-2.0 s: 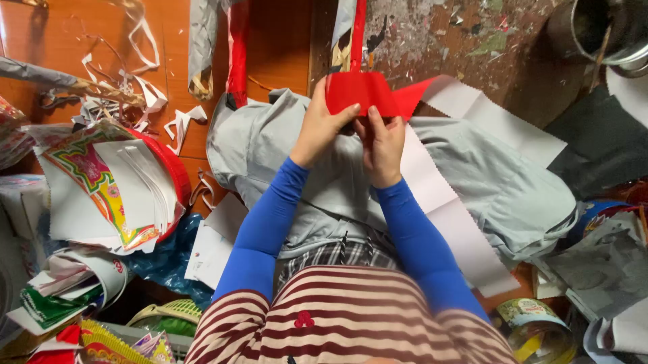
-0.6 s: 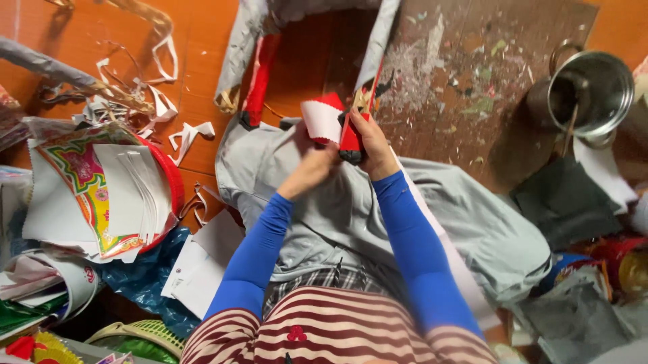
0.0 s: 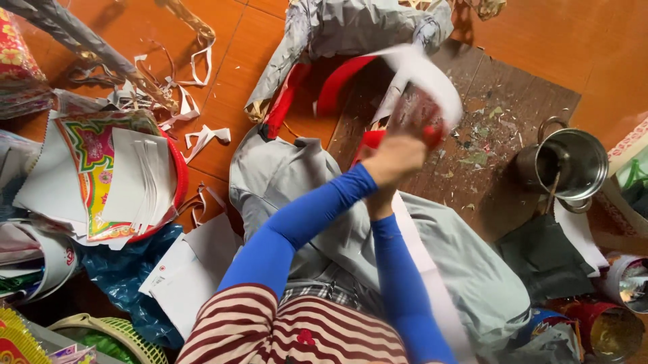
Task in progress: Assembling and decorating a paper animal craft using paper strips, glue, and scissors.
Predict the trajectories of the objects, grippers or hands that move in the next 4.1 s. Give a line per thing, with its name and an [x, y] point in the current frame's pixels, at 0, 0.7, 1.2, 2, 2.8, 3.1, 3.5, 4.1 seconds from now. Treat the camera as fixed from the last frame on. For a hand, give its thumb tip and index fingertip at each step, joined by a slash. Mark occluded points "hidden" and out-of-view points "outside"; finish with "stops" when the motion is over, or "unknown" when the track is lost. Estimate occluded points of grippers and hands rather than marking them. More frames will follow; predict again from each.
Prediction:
grey paper animal with red legs: [354, 25] [391, 114] [391, 124] [385, 120] [389, 120] [395, 112] [400, 109] [403, 90]
red paper strip with white back: [405, 63] [414, 168] [427, 188] [406, 146] [424, 155] [368, 130] [384, 137] [416, 126]
left hand: [412, 148]/[418, 129] [379, 172]/[369, 149] [386, 182]/[367, 139] [372, 143]/[365, 126] [373, 161]/[371, 128] [385, 167]/[364, 119] [402, 87]/[396, 90] [393, 134]/[386, 103]
right hand: [372, 144]/[396, 125] [387, 174]/[381, 186] [381, 142]/[369, 143] [391, 145]/[383, 144] [381, 133]/[376, 134] [381, 127]/[371, 131] [378, 136]/[404, 120] [401, 128]/[397, 124]

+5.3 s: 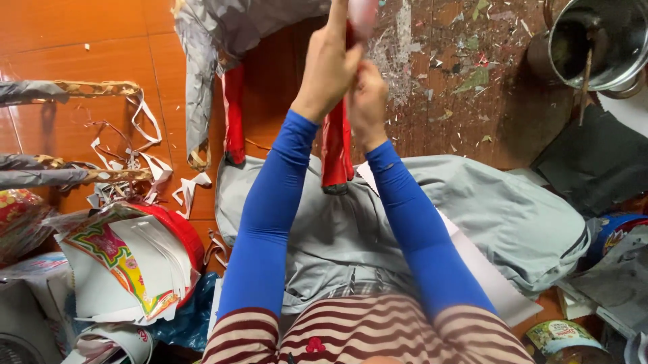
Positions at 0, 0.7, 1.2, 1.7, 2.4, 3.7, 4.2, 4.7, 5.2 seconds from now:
grey paper animal with red legs: [263, 18] [265, 14] [251, 12] [267, 6] [259, 16] outside outside outside outside
red paper strip with white back: [358, 25] [349, 65] [322, 44] [356, 33] [341, 112] [338, 94] [345, 93] [351, 88] [353, 91]
wooden glue brush: [586, 79] [586, 79] [586, 79] [586, 79] [586, 79] [604, 54] [486, 56] [345, 57] [345, 56]
left hand: [359, 41]/outside [345, 82]/[333, 56] [343, 59]/[307, 15] [333, 20]/[326, 6] [352, 49]/[340, 30] [337, 16]/[343, 2] [330, 9]/[343, 1] [310, 10]/outside [309, 12]/[342, 0]
right hand: [350, 62]/[347, 63] [359, 58]/[351, 61] [347, 30]/[329, 43] [359, 29]/[354, 44] [351, 33]/[351, 28] [614, 83]/[608, 90] [500, 113]/[500, 96] [389, 107]/[375, 82] [377, 110]/[369, 82]

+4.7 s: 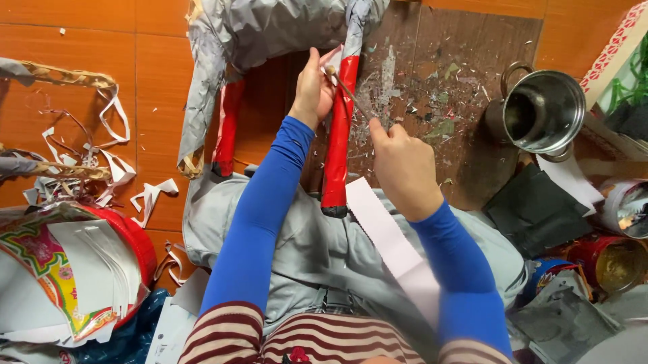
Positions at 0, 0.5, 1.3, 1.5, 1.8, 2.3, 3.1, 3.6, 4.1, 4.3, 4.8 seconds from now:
grey paper animal with red legs: [278, 26] [279, 30] [281, 26] [283, 29] [287, 31] [281, 33] [232, 91] [342, 162] [346, 147] [344, 146] [310, 169]
red paper strip with white back: [340, 121] [341, 124] [345, 125] [340, 141] [337, 137] [337, 134] [346, 115] [480, 162] [471, 155] stops
wooden glue brush: [350, 95] [350, 92] [537, 87] [544, 128] [530, 119] [527, 178] stops
left hand: [313, 48]/[342, 44] [311, 49]/[341, 45] [361, 69]/[343, 42] [350, 82]/[343, 41] [361, 74]/[366, 34] [360, 61]/[362, 54] [185, 138]/[197, 145] [337, 179]/[339, 169] [339, 194]/[331, 184] [343, 192]/[345, 198] [258, 227]/[242, 213]
right hand: [385, 143]/[375, 120] [375, 144]/[370, 119] [525, 121]/[529, 105] [549, 165]/[552, 159] [488, 139]/[500, 133] [327, 179]/[341, 140] [330, 198]/[348, 163] [492, 193]/[517, 178] [347, 206]/[348, 197] [341, 207]/[335, 208] [306, 316]/[295, 299]

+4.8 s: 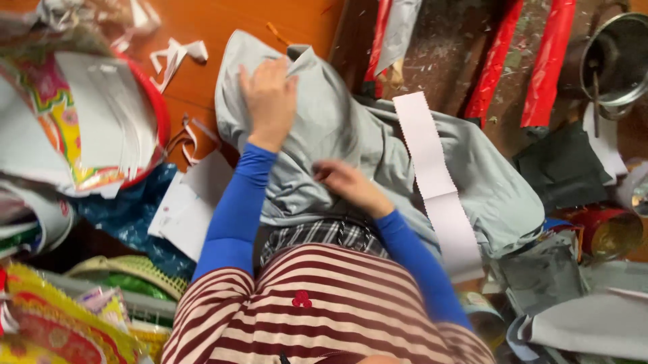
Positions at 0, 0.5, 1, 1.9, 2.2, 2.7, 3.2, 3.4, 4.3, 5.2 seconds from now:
white lined paper sheet: hidden hidden hidden [218, 225] [190, 214] [252, 219] [276, 221] [276, 218] [280, 223] [300, 214]
left hand: [295, 82]/[283, 59] [199, 146]/[200, 142] [161, 190]/[154, 182] [186, 235]/[166, 231] [150, 212]/[150, 202] [212, 216]/[236, 194] [254, 200]/[274, 177] [237, 205]/[287, 178] [273, 190]/[292, 167] [273, 196]/[276, 182]
right hand: [328, 182]/[317, 167] [289, 248]/[273, 237] [284, 207]/[285, 209] [293, 212]/[284, 204] outside [292, 245]/[303, 224] [307, 192]/[317, 186] [308, 191]/[315, 185] [317, 174]/[314, 164] [315, 185]/[316, 183]

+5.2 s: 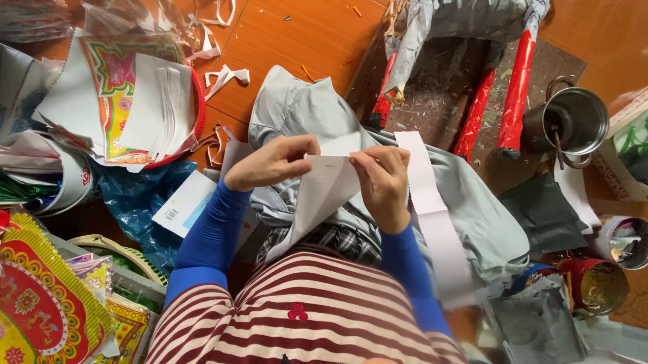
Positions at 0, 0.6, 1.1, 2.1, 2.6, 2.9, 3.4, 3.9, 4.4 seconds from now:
grey paper animal with red legs: [471, 18] [471, 18] [471, 18] [471, 18] [471, 18] [471, 18] [471, 18] [471, 18] outside
white lined paper sheet: [332, 187] [331, 199] [401, 199] hidden hidden hidden [399, 154] [388, 126] [390, 116]
white paper sheet: [312, 192] [269, 105] [177, 135] [308, 237] [308, 237] [308, 237] hidden hidden hidden
left hand: [313, 168]/[312, 164] [209, 110]/[217, 107] [102, 138]/[96, 124] [309, 128]/[311, 87] [365, 136]/[382, 94] [400, 155]/[423, 115] [403, 113]/[413, 109] [418, 55]/[404, 61] [419, 53]/[404, 72]
right hand: [351, 160]/[353, 156] [349, 215]/[362, 203] [446, 192]/[450, 187] unknown

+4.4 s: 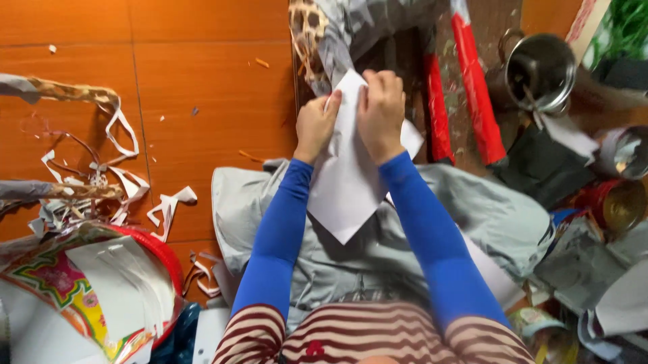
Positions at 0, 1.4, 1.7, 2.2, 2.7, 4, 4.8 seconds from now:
grey paper animal with red legs: [370, 18] [381, 76] [378, 94] [384, 108] [383, 108] [365, 107] [358, 106]
white lined paper sheet: [346, 167] [356, 155] [366, 161] [353, 144] [353, 136] [349, 134] [342, 121]
left hand: [339, 92]/[334, 111] [356, 131]/[347, 115] [356, 132]/[358, 128] [354, 130]/[358, 132] [357, 151]/[357, 140] [352, 147]/[354, 136] [359, 150]/[354, 141]
right hand: [359, 90]/[365, 76] [386, 127]/[378, 120] [384, 170]/[377, 161] [363, 178]/[367, 155] [360, 178]/[356, 167] [355, 176]/[355, 170] [334, 127]/[353, 98]

